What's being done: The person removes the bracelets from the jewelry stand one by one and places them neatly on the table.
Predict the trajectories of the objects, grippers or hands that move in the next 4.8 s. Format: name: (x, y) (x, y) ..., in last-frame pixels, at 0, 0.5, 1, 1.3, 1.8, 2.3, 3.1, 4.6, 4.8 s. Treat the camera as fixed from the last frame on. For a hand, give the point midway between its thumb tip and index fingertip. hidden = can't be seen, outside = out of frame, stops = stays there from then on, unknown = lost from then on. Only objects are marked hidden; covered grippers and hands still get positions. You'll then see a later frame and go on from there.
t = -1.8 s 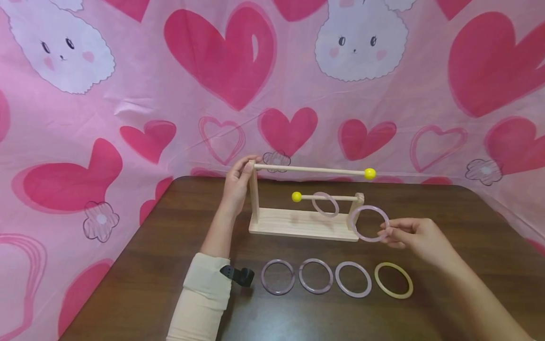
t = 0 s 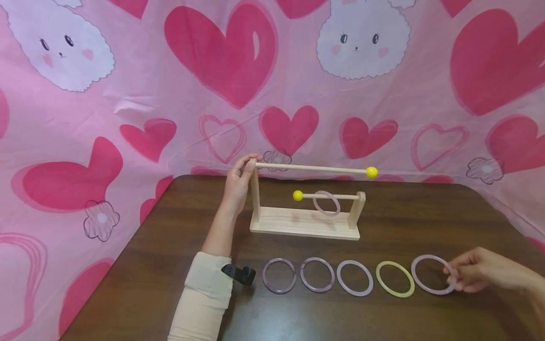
pale pink bangle: (434, 275) (443, 284) stops
right hand: (457, 280) (467, 290) (468, 291) (469, 290) (460, 276) (436, 251) (394, 218) (337, 214) (336, 216)

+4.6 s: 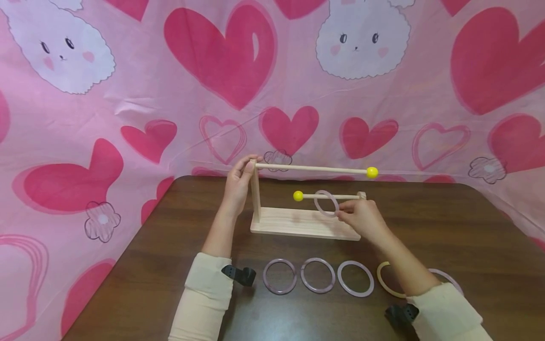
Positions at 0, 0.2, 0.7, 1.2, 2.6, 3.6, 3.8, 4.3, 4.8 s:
pale pink bangle: (326, 204) (325, 206) (323, 203) (320, 201) (307, 199) (306, 202) (310, 202) (320, 204) (329, 208)
right hand: (337, 214) (336, 216) (333, 214) (329, 211) (317, 208) (319, 210) (323, 211) (334, 213) (343, 217)

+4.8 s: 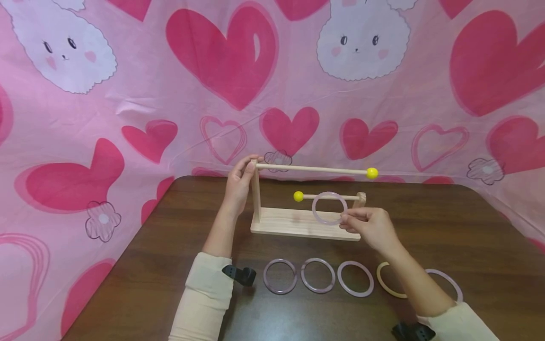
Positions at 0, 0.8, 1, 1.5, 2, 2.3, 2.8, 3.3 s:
pale pink bangle: (330, 208) (350, 207) (356, 207) (371, 208) (384, 210) (393, 216) (405, 220) (419, 233)
right hand: (344, 217) (365, 217) (372, 217) (385, 219) (399, 221) (410, 225) (420, 232) (439, 245)

